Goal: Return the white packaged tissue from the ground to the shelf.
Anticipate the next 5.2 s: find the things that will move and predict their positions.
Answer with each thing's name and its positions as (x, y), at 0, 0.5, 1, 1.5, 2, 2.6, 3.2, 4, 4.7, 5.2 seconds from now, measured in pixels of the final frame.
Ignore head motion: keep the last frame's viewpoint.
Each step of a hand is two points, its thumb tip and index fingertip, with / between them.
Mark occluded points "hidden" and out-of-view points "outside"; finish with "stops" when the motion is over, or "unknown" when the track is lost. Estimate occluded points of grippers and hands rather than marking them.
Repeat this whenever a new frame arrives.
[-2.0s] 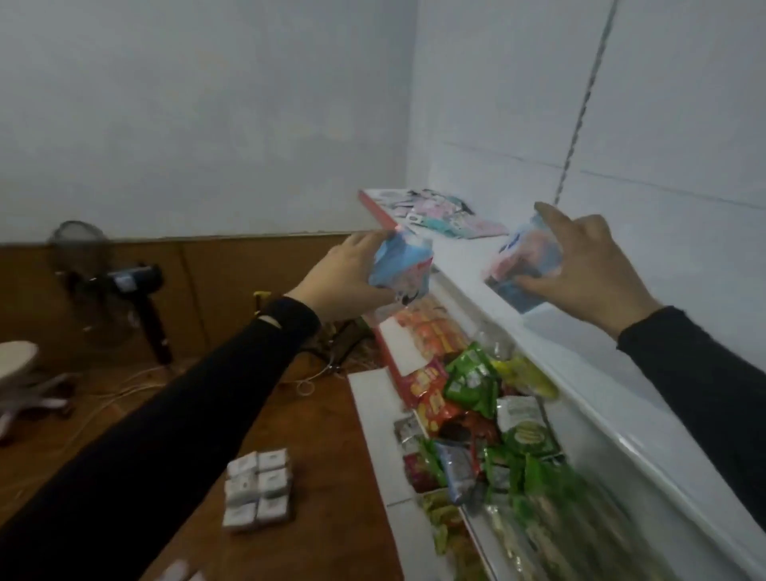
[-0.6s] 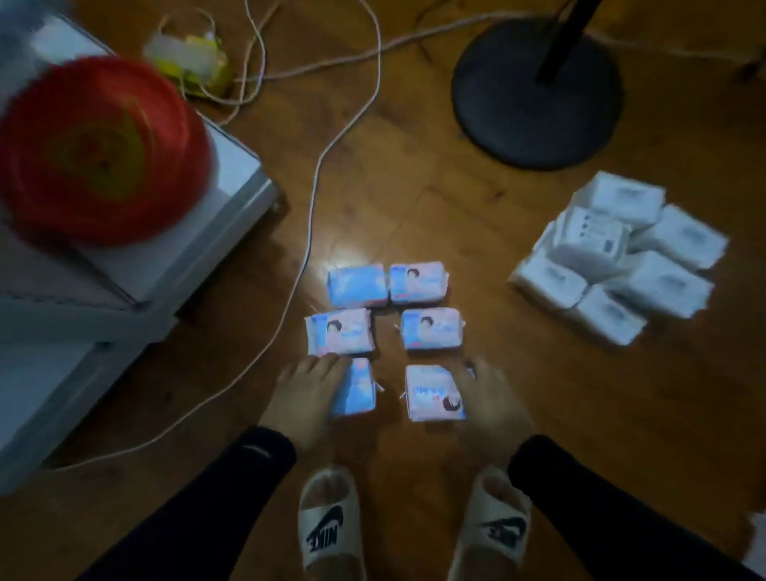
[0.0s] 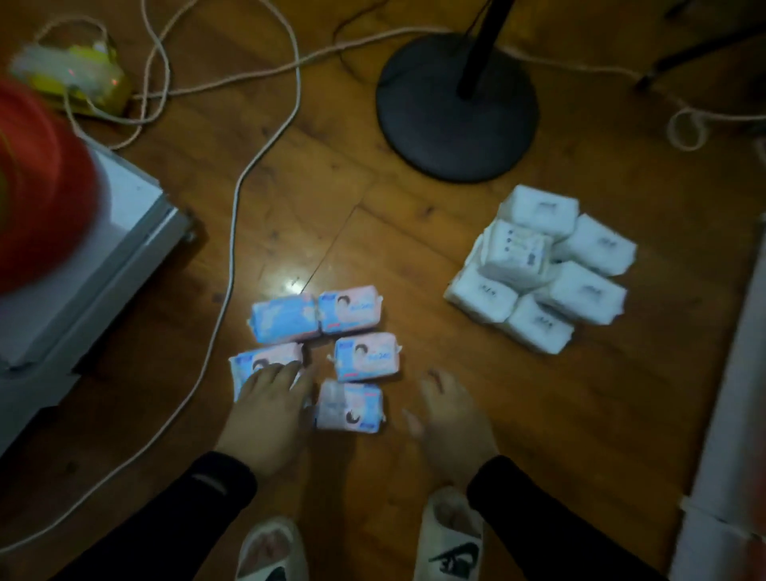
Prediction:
white tissue pack: (516, 253) (516, 253) (520, 266) (669, 225) hidden hidden hidden hidden hidden hidden
white tissue pack: (584, 294) (584, 294) (564, 289) outside hidden hidden hidden hidden hidden hidden
left hand: (308, 416)/(303, 385) (565, 310)/(559, 267) (497, 283)/(514, 248) (659, 240)/(684, 184) unknown
right hand: (407, 439)/(417, 394) (661, 338)/(672, 302) (561, 312)/(588, 267) outside unknown

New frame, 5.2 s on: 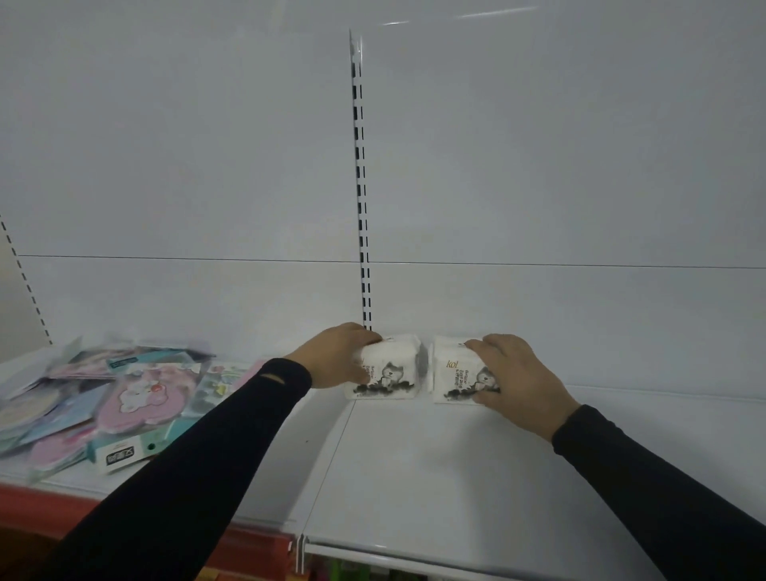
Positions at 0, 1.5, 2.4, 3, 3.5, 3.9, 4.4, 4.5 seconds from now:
white tissue pack: (385, 367) (403, 344) stops
white tissue pack: (463, 370) hidden hidden hidden hidden hidden (473, 344) (473, 344)
white tissue pack: outside outside outside outside outside outside outside (399, 501)
left hand: (367, 377)/(382, 346) outside unknown
right hand: (473, 391)/(470, 339) (186, 571)/(182, 470) unknown

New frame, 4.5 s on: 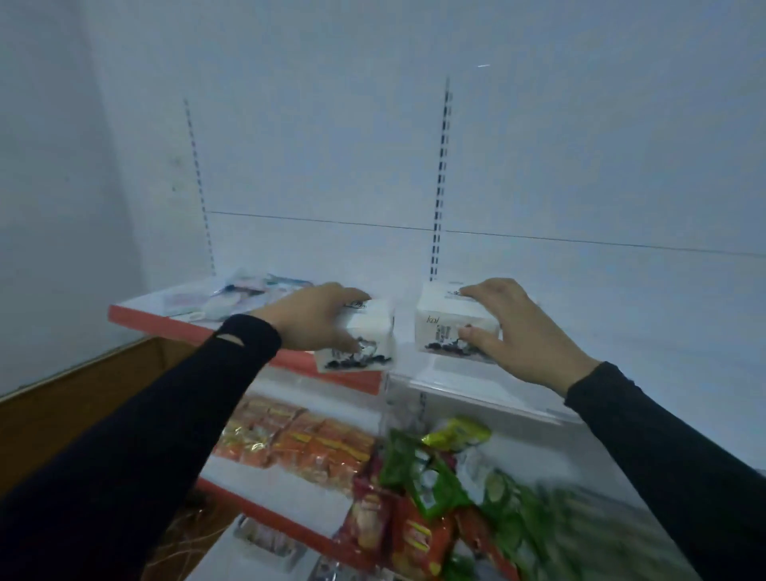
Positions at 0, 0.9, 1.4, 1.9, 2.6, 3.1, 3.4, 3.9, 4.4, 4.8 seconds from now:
white tissue pack: (358, 335) (458, 324) (457, 317) (455, 305) stops
white tissue pack: (456, 321) (507, 334) (506, 327) (507, 314) stops
left hand: (363, 347)/(373, 296) (445, 323)/(463, 295) (445, 318)/(460, 286) (342, 310)/(338, 295) outside outside outside outside outside outside
right hand: (461, 329)/(461, 292) (511, 339)/(515, 301) (502, 333)/(515, 298) (399, 324)/(399, 287) outside outside outside outside outside outside

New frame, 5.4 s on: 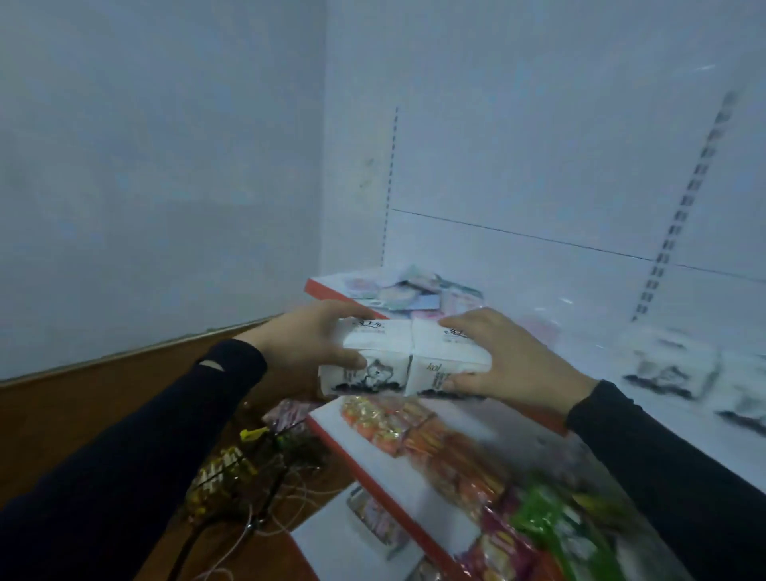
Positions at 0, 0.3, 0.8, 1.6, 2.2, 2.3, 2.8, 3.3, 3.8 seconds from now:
white tissue pack: (367, 357) (584, 356) (711, 418) (685, 391) (672, 384) stops
white tissue pack: (449, 358) (695, 384) outside outside hidden hidden hidden hidden hidden
left hand: (374, 366)/(379, 321) (586, 363)/(593, 312) (709, 428)/(737, 382) (675, 406)/(709, 355) (368, 454)/(364, 420) (299, 507)/(292, 473) outside outside outside
right hand: (442, 385)/(434, 325) (683, 403)/(682, 330) outside (763, 441)/outside (454, 469)/(459, 422) (386, 504)/(390, 454) outside outside outside

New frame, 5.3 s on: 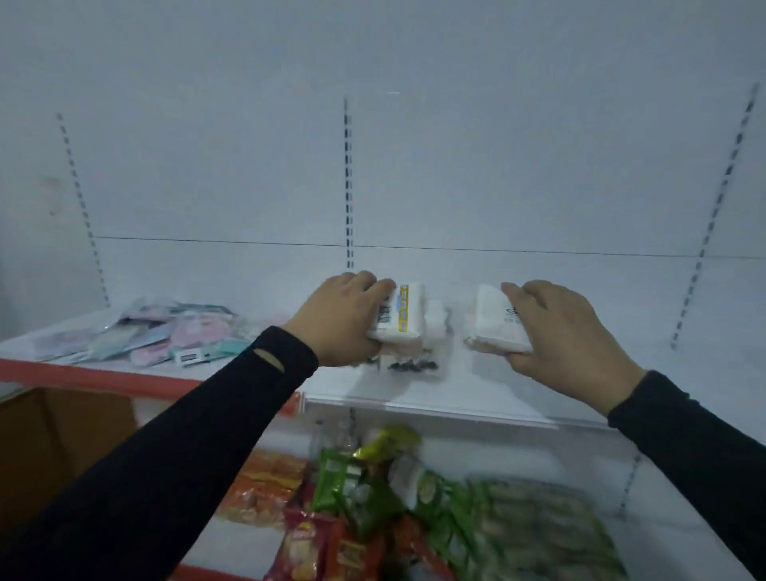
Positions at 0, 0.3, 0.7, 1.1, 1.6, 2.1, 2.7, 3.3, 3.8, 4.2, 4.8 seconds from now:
white tissue pack: (397, 314) (527, 341) (529, 361) (517, 336) (509, 336) (492, 325) (481, 319) (486, 313) hidden hidden hidden
white tissue pack: (500, 320) (598, 343) (591, 357) (583, 352) (570, 346) (539, 330) (523, 324) (526, 314) hidden hidden hidden
left hand: (376, 341)/(385, 292) (508, 359)/(515, 318) (521, 372)/(525, 331) (524, 318)/(518, 307) (485, 334)/(510, 313) (469, 319)/(489, 300) (473, 322)/(468, 302) (471, 297)/(461, 274) (250, 430)/(221, 399) outside outside
right hand: (509, 358)/(507, 294) (609, 381)/(602, 323) (597, 372)/(576, 327) (589, 364)/(569, 321) (578, 357)/(564, 316) (554, 358)/(548, 320) (531, 342)/(526, 309) (516, 319)/(518, 285) (364, 376)/(354, 336) outside outside

